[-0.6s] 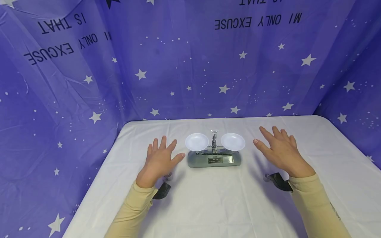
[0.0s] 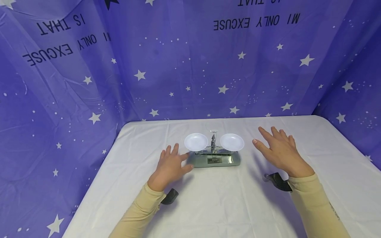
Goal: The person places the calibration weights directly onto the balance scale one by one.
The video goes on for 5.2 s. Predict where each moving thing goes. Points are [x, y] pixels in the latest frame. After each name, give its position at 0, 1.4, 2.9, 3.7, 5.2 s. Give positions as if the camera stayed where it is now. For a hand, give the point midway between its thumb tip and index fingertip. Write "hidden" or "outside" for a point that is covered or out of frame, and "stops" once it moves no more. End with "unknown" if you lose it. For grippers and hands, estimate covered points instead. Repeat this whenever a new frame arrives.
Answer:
left hand: [190, 161] [200, 165] stops
right hand: [256, 134] [253, 137] [257, 136] [270, 137] [264, 178]

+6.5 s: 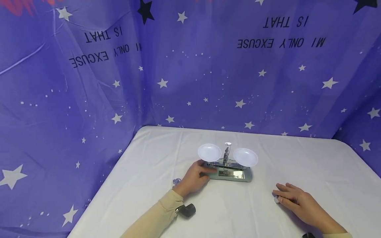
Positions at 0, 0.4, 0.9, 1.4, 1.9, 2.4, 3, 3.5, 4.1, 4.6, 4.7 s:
large steel calibration weight: [277, 199] [277, 199] [277, 199] [277, 199] [278, 198] [279, 195] [281, 180] [277, 170] [271, 154] [254, 146] [251, 146]
right hand: [275, 197] [276, 197] [275, 198] [276, 197] [277, 195] [279, 193] [281, 179] [278, 170] [272, 153] [254, 145] [252, 145]

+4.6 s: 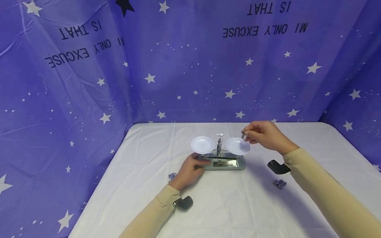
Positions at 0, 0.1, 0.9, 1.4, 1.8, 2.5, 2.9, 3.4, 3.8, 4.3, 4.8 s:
large steel calibration weight: [245, 136] [242, 136] [236, 138] [233, 142] stops
right hand: [244, 135] [242, 135] [235, 137] [233, 141] [232, 143] [230, 143] [233, 141] [257, 148] [279, 163] [280, 177] [278, 184]

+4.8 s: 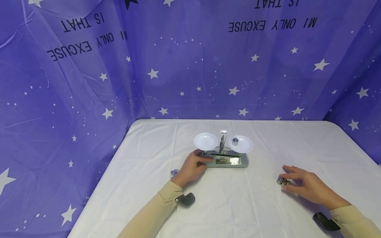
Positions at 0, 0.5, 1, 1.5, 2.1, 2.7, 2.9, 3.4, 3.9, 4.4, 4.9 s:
medium steel calibration weight: [284, 180] [284, 180] [284, 180] [286, 180] [284, 169] [278, 161] [276, 159] [271, 154] [265, 148] [257, 141] [247, 136]
right hand: [282, 183] [283, 185] [284, 184] [285, 182] [285, 170] [278, 161] [276, 160] [271, 154] [266, 149] [258, 142] [247, 137]

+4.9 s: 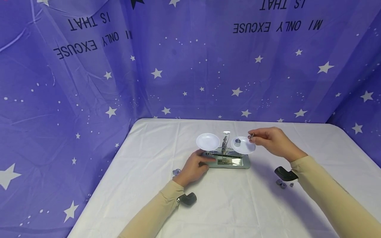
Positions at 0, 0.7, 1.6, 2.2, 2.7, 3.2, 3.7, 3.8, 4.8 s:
medium steel calibration weight: [250, 137] [245, 135] [242, 140] stops
right hand: [250, 138] [244, 136] [242, 141] [240, 142] [250, 141] [287, 153] [298, 170] [297, 173] [291, 185]

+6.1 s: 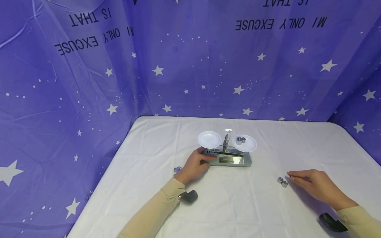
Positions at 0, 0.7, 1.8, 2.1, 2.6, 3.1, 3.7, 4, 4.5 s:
small steel calibration weight: [289, 177] [284, 165] [261, 141] [255, 136] [247, 137] [246, 139] stops
right hand: [291, 179] [284, 166] [261, 141] [255, 137] [248, 139] [247, 140] [246, 139] [245, 139] [259, 141]

